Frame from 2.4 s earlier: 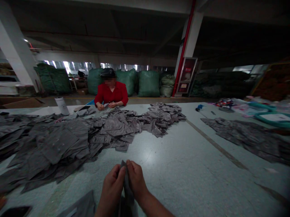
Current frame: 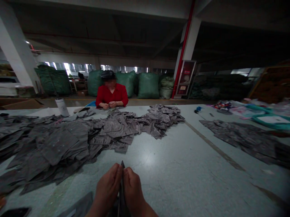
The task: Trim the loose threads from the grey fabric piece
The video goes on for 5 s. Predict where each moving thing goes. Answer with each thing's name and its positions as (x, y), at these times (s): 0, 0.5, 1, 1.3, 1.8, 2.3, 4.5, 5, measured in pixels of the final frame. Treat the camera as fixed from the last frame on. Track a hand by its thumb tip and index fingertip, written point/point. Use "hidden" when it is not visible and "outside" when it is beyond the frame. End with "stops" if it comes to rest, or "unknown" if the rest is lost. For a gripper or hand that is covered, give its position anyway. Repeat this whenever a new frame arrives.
grey fabric piece: (122, 184) (122, 172) (118, 191) (124, 186) (120, 189) (121, 188) hidden hidden
left hand: (121, 167)/(122, 175) (111, 165)/(113, 176) (108, 189)/(106, 179) (124, 165)/(127, 171) (123, 165)/(125, 161) (121, 166)/(123, 161) unknown
right hand: (124, 169)/(120, 180) (125, 164)/(126, 164) (125, 171)/(125, 181) (126, 174)/(121, 181) (124, 165)/(122, 176) (126, 170)/(121, 179) unknown

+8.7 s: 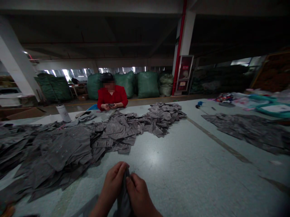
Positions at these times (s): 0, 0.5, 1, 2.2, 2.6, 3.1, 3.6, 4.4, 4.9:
left hand: (126, 163)/(130, 169) (127, 165)/(129, 173) (126, 162)/(128, 162) (123, 169)/(123, 164) (127, 165)/(129, 168) (128, 168)/(129, 167) (125, 168)/(128, 166) (126, 166)/(128, 166) (127, 166)/(129, 169)
right hand: (127, 176)/(126, 185) (128, 171)/(126, 183) (128, 166)/(127, 179) (125, 168)/(124, 180) (128, 169)/(122, 180) (128, 171)/(123, 182) (127, 173)/(125, 186) stops

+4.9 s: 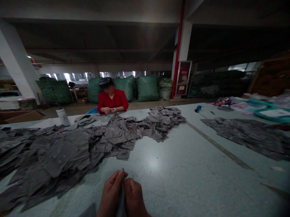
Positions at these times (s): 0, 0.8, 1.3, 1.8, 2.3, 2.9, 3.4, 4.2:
grey fabric piece: (122, 197) (121, 197) (120, 189) (118, 196) (119, 195) (118, 192) (118, 188) (121, 190)
left hand: (125, 170)/(127, 173) (125, 169)/(127, 173) (115, 166)/(118, 171) (119, 197)/(121, 204) (123, 168)/(127, 174) (121, 168)/(121, 171) (122, 170)/(122, 171) (123, 170)/(126, 174)
right hand: (125, 176)/(122, 189) (127, 177)/(125, 188) (122, 175)/(120, 175) (122, 182)/(121, 198) (124, 184)/(122, 201) (125, 182)/(125, 197) (122, 179)/(122, 190) (124, 179)/(121, 194)

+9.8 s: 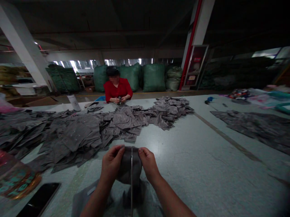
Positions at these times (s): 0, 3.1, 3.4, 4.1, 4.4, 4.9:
grey fabric piece: (129, 165) (146, 154) (147, 156) (145, 156) stops
left hand: (125, 149)/(125, 148) (137, 149)/(138, 150) unknown
right hand: (139, 149)/(137, 154) (159, 150)/(155, 149) (159, 156)/(154, 153) (156, 169)/(148, 159) (156, 168)/(148, 159) (156, 156)/(151, 153)

